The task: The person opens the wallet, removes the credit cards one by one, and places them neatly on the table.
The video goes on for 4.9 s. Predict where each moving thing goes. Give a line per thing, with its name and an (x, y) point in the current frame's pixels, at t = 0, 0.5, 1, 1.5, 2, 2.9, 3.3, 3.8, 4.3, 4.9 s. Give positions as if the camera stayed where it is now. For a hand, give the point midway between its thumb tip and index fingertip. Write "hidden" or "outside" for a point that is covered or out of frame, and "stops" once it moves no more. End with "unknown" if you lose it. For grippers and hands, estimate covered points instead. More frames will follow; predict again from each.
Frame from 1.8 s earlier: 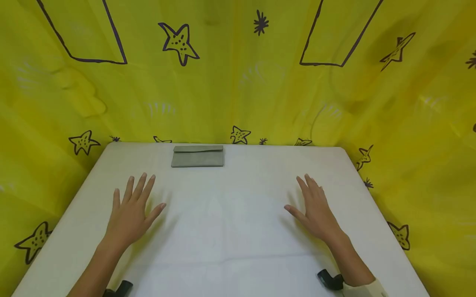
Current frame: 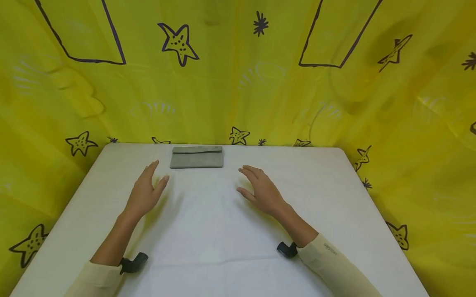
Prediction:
left hand: (165, 170) (171, 164) (173, 161) (175, 158) (175, 156) (179, 155) stops
right hand: (242, 180) (235, 173) (232, 169) (224, 164) (219, 159) (215, 151) (216, 149) (213, 150) (212, 151) (203, 152)

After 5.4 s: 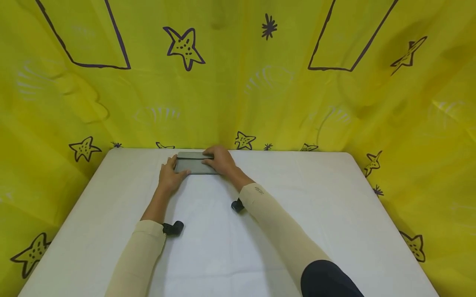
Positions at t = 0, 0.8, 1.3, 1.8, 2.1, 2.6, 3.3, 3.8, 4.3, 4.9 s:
right hand: (205, 158) (204, 158) (205, 156) (206, 153) (207, 151) (208, 154) (219, 153) (224, 149) stops

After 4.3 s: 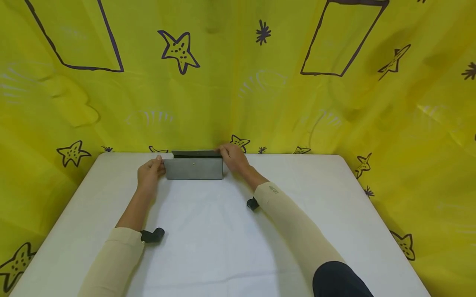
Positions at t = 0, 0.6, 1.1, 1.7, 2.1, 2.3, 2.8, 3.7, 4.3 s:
grey folding wallet: (195, 166) (196, 172) (196, 175) stops
left hand: (165, 160) (175, 174) (181, 185) stops
right hand: (221, 149) (222, 150) (221, 153) (220, 155) (220, 156) (218, 158) (217, 166) (216, 178) (214, 182)

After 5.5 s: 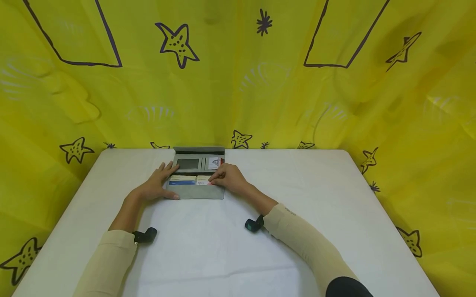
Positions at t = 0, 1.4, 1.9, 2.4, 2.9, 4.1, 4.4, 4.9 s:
white and red credit card: (208, 181) (209, 181) (208, 181) (208, 180) (209, 177) (212, 172) (216, 166) (222, 162)
right hand: (213, 182) (214, 179) (214, 180) (213, 178) (213, 172) (216, 171) (219, 166) (227, 162)

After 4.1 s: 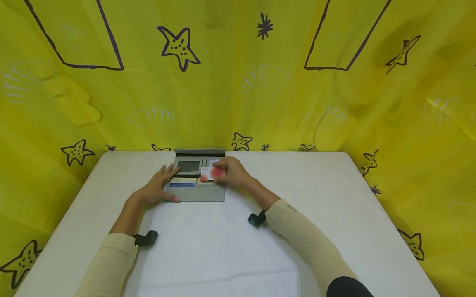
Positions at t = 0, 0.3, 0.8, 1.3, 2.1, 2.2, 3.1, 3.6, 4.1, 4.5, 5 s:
white and red credit card: (213, 174) (216, 168) (223, 164) (229, 162) (235, 161) stops
right hand: (216, 173) (220, 168) (228, 164) (234, 162) (240, 162) (240, 162) stops

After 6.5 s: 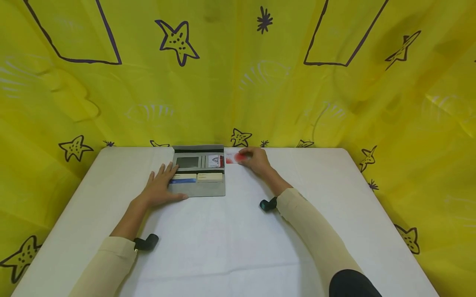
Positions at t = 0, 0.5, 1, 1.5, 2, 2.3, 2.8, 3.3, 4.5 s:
right hand: (243, 158) (242, 157) (229, 163) (221, 172) (219, 174) (218, 175) stops

